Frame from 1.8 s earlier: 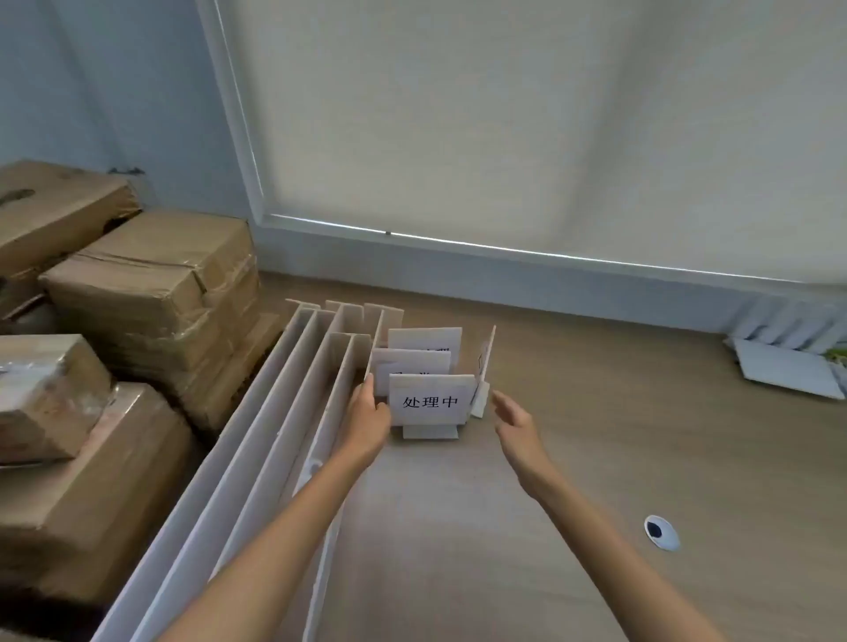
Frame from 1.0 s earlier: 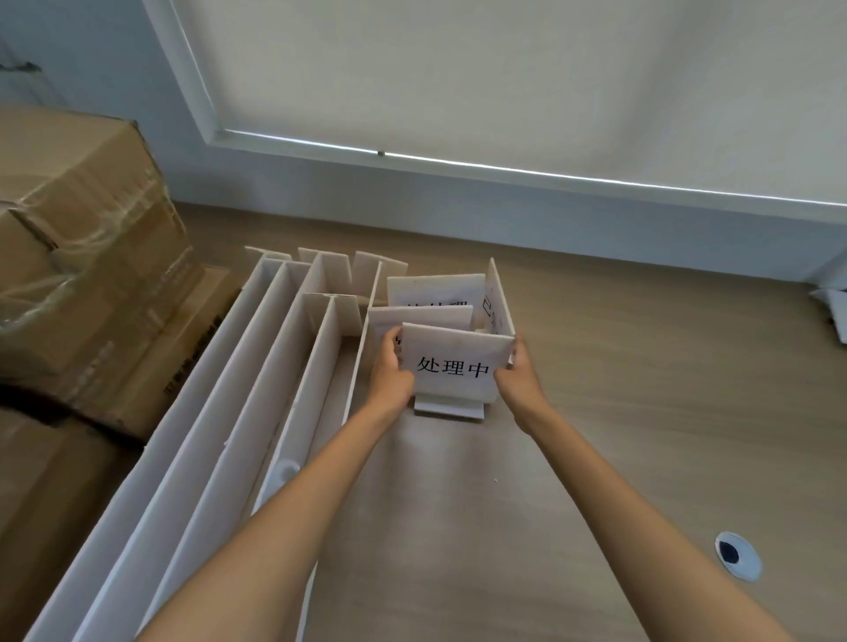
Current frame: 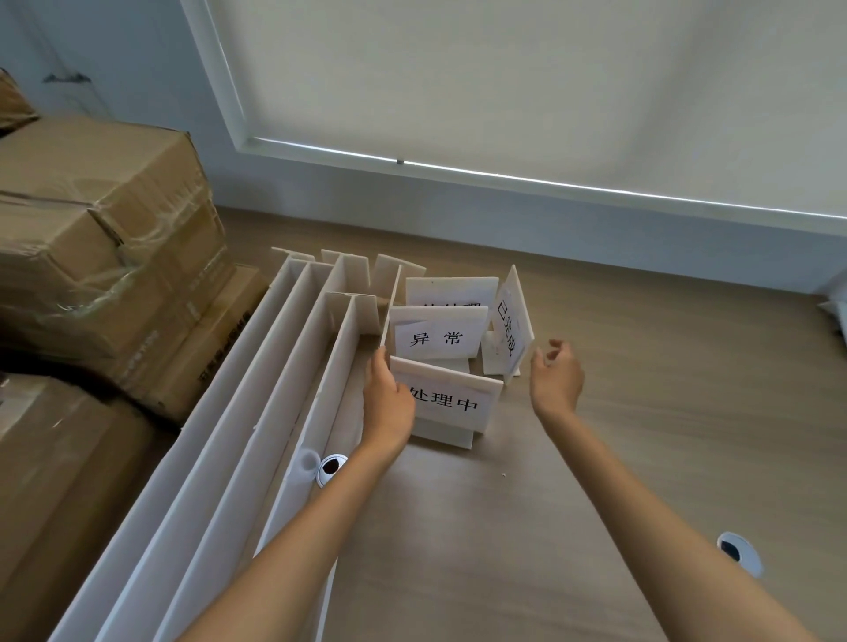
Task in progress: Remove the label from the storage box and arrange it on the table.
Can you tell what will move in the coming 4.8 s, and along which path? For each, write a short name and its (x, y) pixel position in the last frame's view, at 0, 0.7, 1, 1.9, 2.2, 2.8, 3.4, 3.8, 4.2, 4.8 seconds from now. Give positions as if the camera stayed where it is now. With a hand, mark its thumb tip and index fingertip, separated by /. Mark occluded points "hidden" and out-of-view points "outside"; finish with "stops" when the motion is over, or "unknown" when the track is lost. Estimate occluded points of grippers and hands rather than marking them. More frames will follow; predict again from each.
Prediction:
white sign reading 已完成: (511, 324) (600, 339) (668, 465) (768, 490) (694, 482) (661, 479) stops
white sign reading 异常: (437, 336) (437, 336) (437, 336) (437, 336) (437, 336) (437, 336) (439, 337) (453, 346) (557, 308) outside
left hand: (391, 388)/(388, 343) (441, 350)/(450, 301) (641, 455)/(598, 385) (744, 537)/(755, 484) (677, 506)/(671, 452) (596, 473)/(594, 443) (445, 465)/(462, 454) (445, 468)/(458, 459) (483, 425)/(492, 396) outside/(829, 520)
right hand: (538, 349)/(549, 343) (694, 335)/(682, 342) (830, 433)/(800, 437) outside (824, 529)/(789, 477) (831, 477)/(794, 438) (495, 312)/(485, 294) (499, 320)/(495, 323) (665, 270)/(651, 265) outside

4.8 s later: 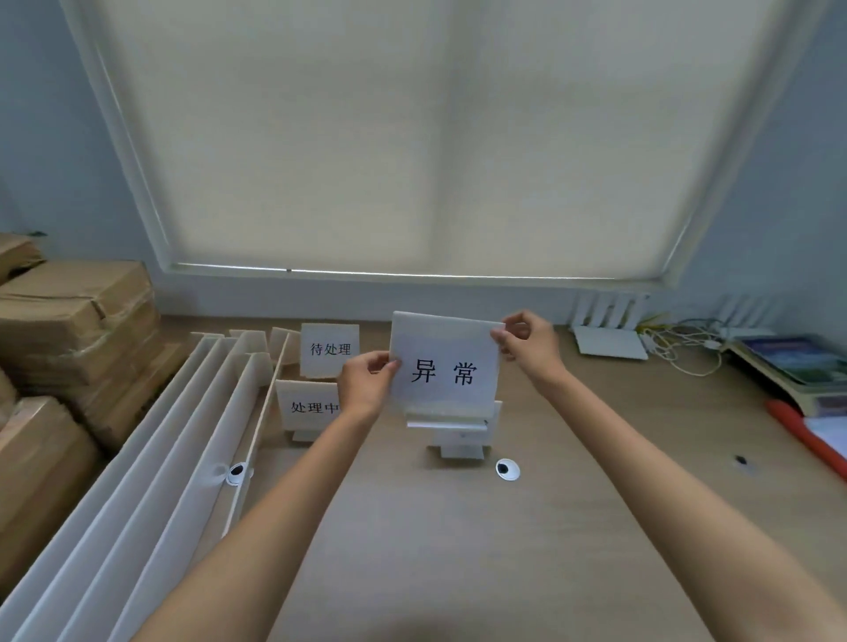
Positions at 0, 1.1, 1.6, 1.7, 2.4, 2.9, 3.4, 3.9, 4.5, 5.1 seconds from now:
white sign reading 异常: (445, 371) (648, 424) (628, 439) stops
white sign reading 待处理: (330, 349) (330, 349) (330, 349) (330, 349) (330, 349) (330, 349) (330, 349) (323, 358) (370, 317) (641, 383)
left hand: (400, 359)/(395, 355) (640, 431)/(640, 417) (629, 448)/(611, 422) (622, 444)/(595, 423) (447, 456)/(459, 448) (303, 440)/(320, 434) (302, 433)/(314, 429) (294, 444)/(307, 439) (314, 377)/(317, 358) (604, 406)/(594, 380)
right hand: (494, 330)/(502, 327) (727, 423)/(707, 399) (696, 440)/(680, 417) (700, 438)/(685, 414) (572, 423)/(552, 423) (409, 376)/(394, 377) (359, 346)/(367, 338) (340, 362)/(344, 361) (399, 313)/(399, 310) (705, 374)/(709, 375)

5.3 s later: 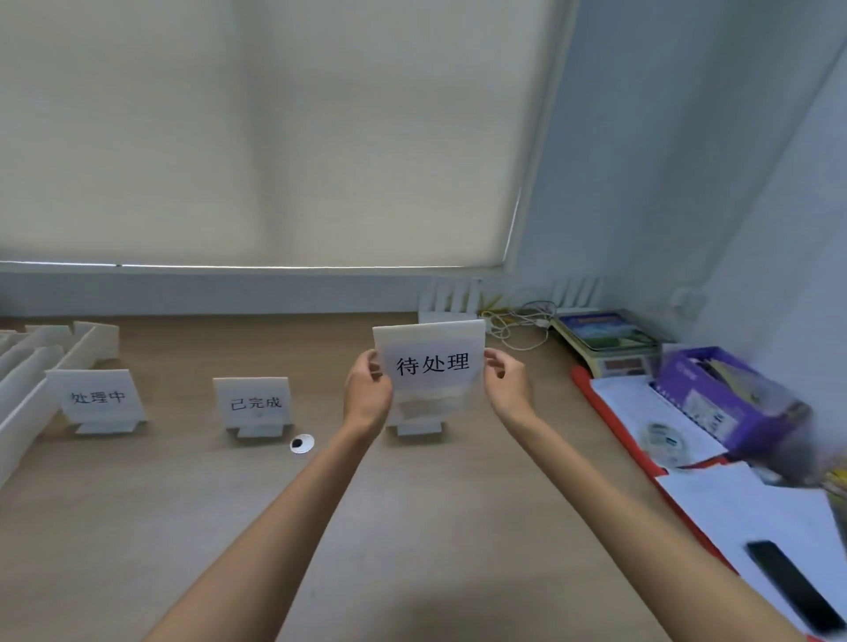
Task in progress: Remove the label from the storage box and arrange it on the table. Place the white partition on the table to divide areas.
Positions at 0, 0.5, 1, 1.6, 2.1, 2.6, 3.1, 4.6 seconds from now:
white sign reading 待处理: (431, 365) (559, 378) (570, 394) (554, 398) stops
long white partition board: (33, 410) (33, 410) (33, 410) (33, 410) (33, 410) (33, 410) (33, 410) outside
left hand: (382, 376)/(379, 354) (517, 380)/(517, 365) (547, 401)/(543, 385) (537, 405)/(530, 389) (505, 418)/(502, 402) outside/(231, 637) outside outside
right hand: (487, 367)/(481, 353) (608, 389)/(607, 376) (615, 405)/(603, 385) (595, 409)/(588, 390) (593, 427)/(580, 421) (421, 571)/(403, 581) outside outside

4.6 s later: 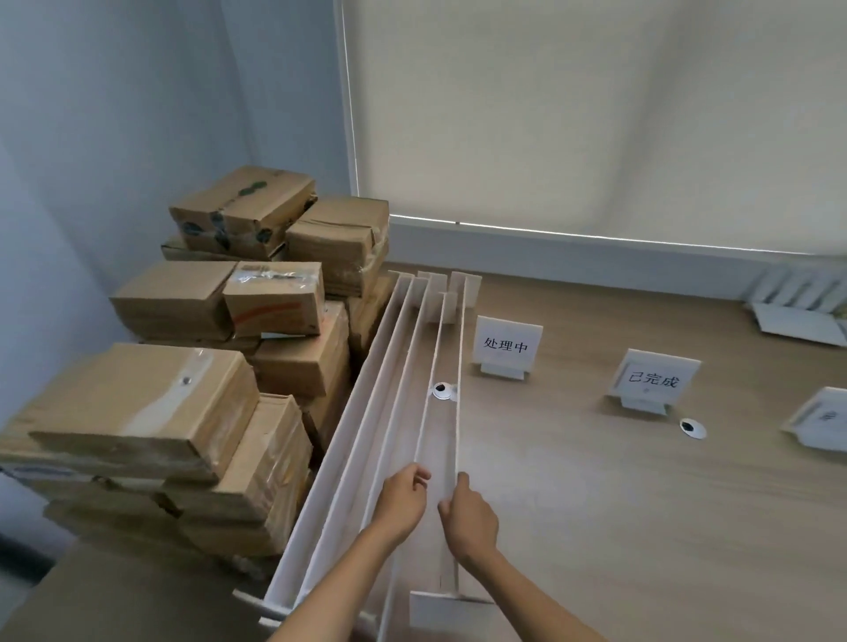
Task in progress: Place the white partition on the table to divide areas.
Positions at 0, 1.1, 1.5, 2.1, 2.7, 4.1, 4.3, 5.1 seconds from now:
long white partition board: (459, 417) (658, 444) outside outside outside outside stops
left hand: (415, 480)/(428, 474) (627, 488)/(632, 475) outside outside outside outside outside outside
right hand: (449, 498)/(456, 483) (731, 570)/(717, 541) outside outside outside outside outside outside

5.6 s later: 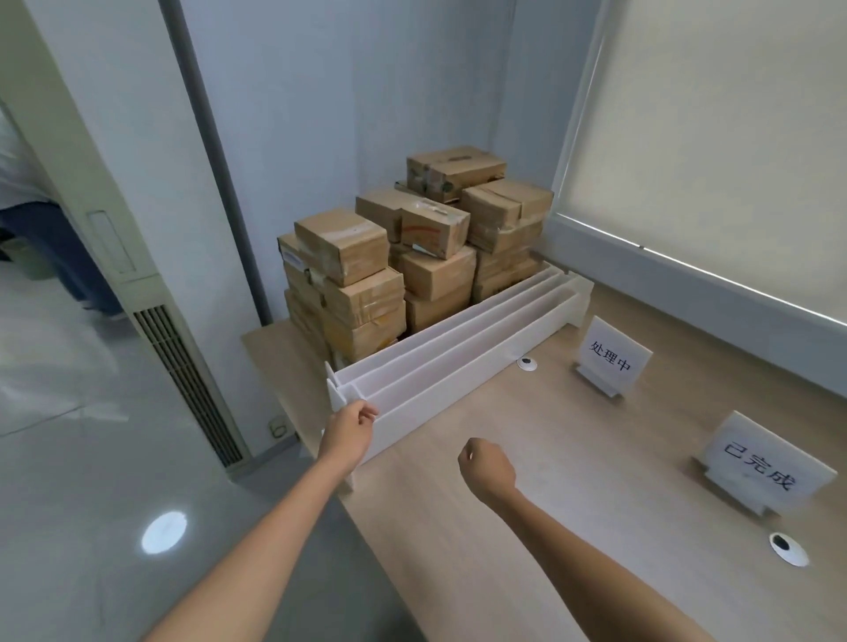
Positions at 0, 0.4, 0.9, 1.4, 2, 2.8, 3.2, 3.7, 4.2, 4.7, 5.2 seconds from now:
long white partition board: (470, 375) (470, 375) (471, 374) (476, 371) (615, 414) outside outside outside outside outside outside
left hand: (361, 416)/(378, 415) (370, 350)/(383, 352) (369, 358)/(382, 364) (392, 367)/(403, 373) (501, 461)/(523, 452) outside outside outside outside outside outside
right hand: (472, 450)/(469, 462) (392, 395)/(404, 410) (378, 409)/(405, 405) (404, 390)/(419, 392) (532, 511)/(553, 505) outside unknown

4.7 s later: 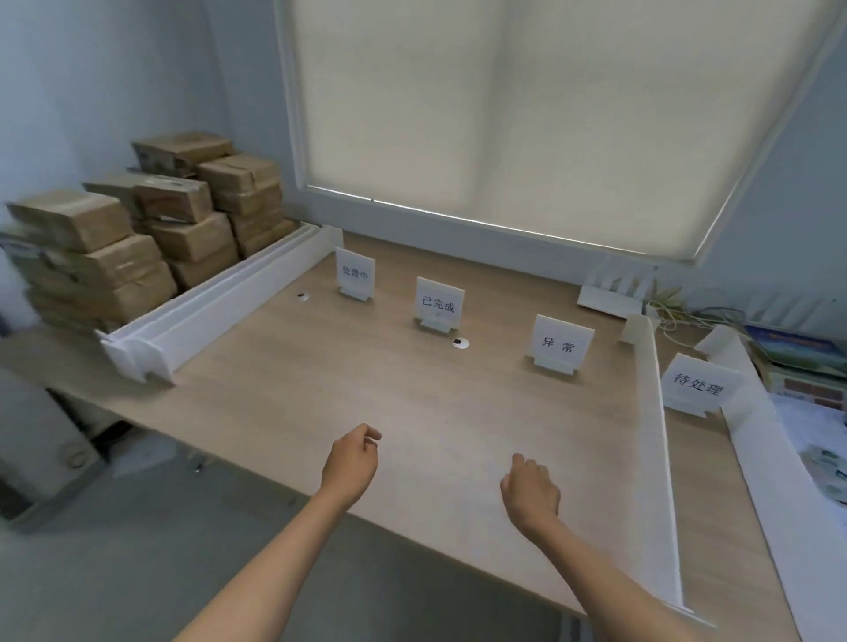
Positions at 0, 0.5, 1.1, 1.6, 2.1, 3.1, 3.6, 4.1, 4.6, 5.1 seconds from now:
long white partition board: (245, 299) (245, 299) (245, 299) (248, 300) (247, 302) (344, 294) (417, 344) (454, 367) (462, 382) (438, 375)
left hand: (362, 444)/(380, 438) (91, 462)/(116, 451) (65, 334)/(83, 331) (97, 304)/(109, 305) (115, 304)/(128, 307) (238, 340)/(253, 344) (329, 373)/(346, 379) (388, 362)/(403, 369) (364, 386)/(380, 390) (226, 388)/(242, 388)
right hand: (512, 471)/(515, 463) (280, 432)/(281, 442) (188, 343)/(182, 347) (135, 322)/(154, 332) (161, 322)/(166, 331) (269, 363)/(278, 373) (371, 422)/(369, 429) (437, 456)/(433, 462) (454, 465)/(461, 467) (355, 416)/(353, 422)

